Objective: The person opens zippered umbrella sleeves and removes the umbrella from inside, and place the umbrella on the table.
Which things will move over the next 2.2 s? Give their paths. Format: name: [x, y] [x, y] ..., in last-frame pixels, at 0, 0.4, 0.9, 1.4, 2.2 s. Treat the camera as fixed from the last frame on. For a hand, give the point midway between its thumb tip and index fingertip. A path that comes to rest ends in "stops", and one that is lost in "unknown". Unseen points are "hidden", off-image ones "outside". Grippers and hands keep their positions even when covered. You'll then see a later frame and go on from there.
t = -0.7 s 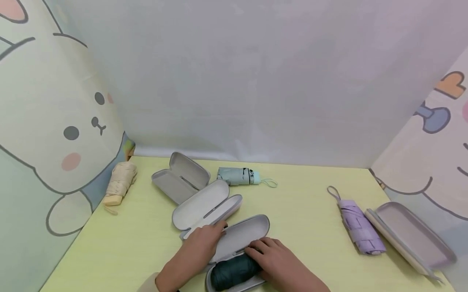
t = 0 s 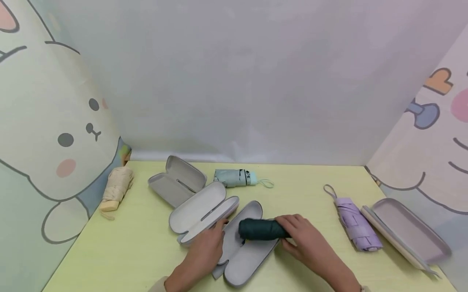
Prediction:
dark green zippered umbrella case: [247, 244] [252, 232] [264, 224] [268, 225] [274, 229]
dark green folded umbrella: [266, 230] [295, 200] [310, 191] [314, 194] [314, 194]
cream umbrella case with mauve lining: [406, 234] [406, 234] [406, 234] [406, 234] [422, 250]
left hand: [226, 231] [231, 222] [248, 230] [249, 235] [251, 236]
right hand: [279, 233] [304, 209] [321, 198] [342, 205] [347, 214]

